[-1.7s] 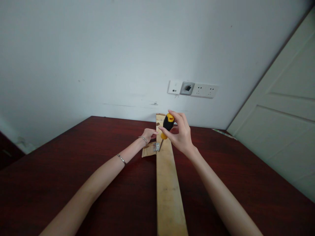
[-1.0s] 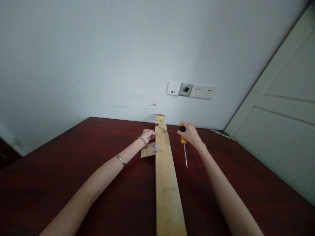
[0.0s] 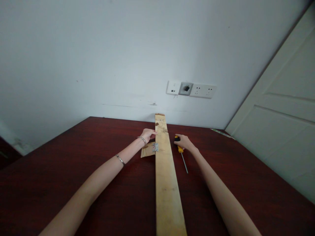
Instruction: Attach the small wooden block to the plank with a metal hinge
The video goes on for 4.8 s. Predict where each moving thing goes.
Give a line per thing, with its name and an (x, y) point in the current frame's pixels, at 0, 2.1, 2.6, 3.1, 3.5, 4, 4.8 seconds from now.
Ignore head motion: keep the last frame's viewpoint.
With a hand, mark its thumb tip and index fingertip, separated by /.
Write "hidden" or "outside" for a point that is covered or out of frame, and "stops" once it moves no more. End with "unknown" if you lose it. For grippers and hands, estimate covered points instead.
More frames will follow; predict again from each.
long wooden plank: (166, 172) (166, 172) (164, 166) (164, 165) (165, 163) stops
small hinged wooden block: (148, 151) (148, 150) (147, 151) (147, 149) (148, 146) stops
left hand: (159, 134)/(157, 132) (158, 134)/(157, 131) (156, 128)/(157, 129) (157, 128)/(157, 128) (159, 131)/(158, 130) (154, 129)/(153, 131) (160, 130)/(158, 131)

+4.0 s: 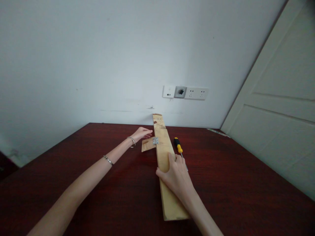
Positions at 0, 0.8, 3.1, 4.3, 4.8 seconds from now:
long wooden plank: (165, 159) (164, 162) (166, 166) stops
small hinged wooden block: (148, 144) (148, 147) (146, 142) (161, 144) (162, 146)
left hand: (153, 132)/(152, 134) (159, 132)/(157, 133) (144, 146)/(145, 133) (165, 146)/(167, 132) (165, 152)/(172, 134)
right hand: (161, 168)/(167, 160) (160, 169)/(166, 160) (162, 132)/(161, 135) stops

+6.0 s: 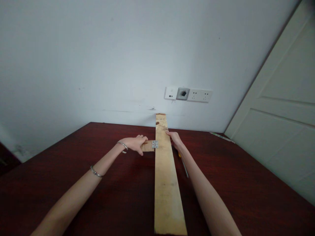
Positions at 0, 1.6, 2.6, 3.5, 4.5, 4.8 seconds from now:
long wooden plank: (165, 168) (166, 172) (177, 162) (239, 175) (234, 177) (233, 177)
small hinged wooden block: (147, 146) (145, 151) (157, 151) (207, 159) (206, 163) (206, 163)
left hand: (142, 156)/(148, 143) (158, 134)/(156, 135) (167, 133)/(166, 133) (180, 135)/(180, 137) (181, 142)/(177, 142) (183, 145)/(178, 142)

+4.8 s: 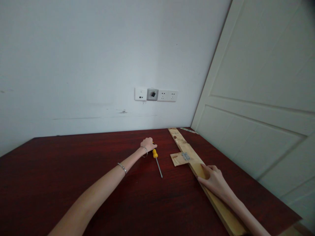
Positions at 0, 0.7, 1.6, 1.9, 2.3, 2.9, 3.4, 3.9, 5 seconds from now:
yellow and black screwdriver: (156, 155) (161, 150) (193, 140) (192, 143) stops
left hand: (157, 147)/(152, 144) (160, 140)/(157, 142) (153, 134)/(150, 132) (146, 135)/(144, 134) (143, 137)/(141, 135) (123, 143)/(119, 138) (124, 151)/(120, 145) (124, 151)/(121, 146) (126, 149)/(123, 145)
right hand: (200, 176)/(202, 165) (191, 151)/(189, 148) (190, 137)/(190, 138) (191, 140)/(191, 141) (190, 142)/(191, 143) (155, 133)/(157, 130) (129, 149)/(132, 144) (130, 152)/(133, 147) (137, 146)/(138, 142)

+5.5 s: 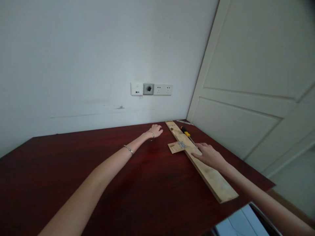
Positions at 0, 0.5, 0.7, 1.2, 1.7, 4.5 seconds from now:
long wooden plank: (193, 153) (195, 152) (194, 152) (193, 151) (170, 153) (141, 173)
small hinged wooden block: (175, 147) (176, 148) (175, 148) (174, 146) (150, 150) (119, 163)
right hand: (192, 152)/(194, 145) (195, 164)/(199, 157) (196, 163)/(198, 157) (195, 162)/(197, 156) (173, 168)/(176, 157) (166, 136)/(167, 131)

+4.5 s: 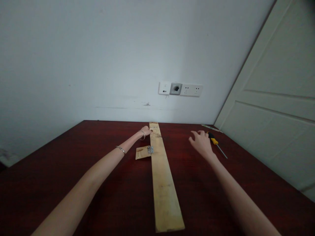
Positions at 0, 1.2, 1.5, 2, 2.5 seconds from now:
yellow and black screwdriver: (215, 142) (210, 135) (209, 133) (180, 122) (162, 122)
left hand: (153, 133)/(151, 134) (146, 135)/(149, 134) (146, 135)/(149, 134) (145, 135)/(147, 134) (146, 137)/(149, 135)

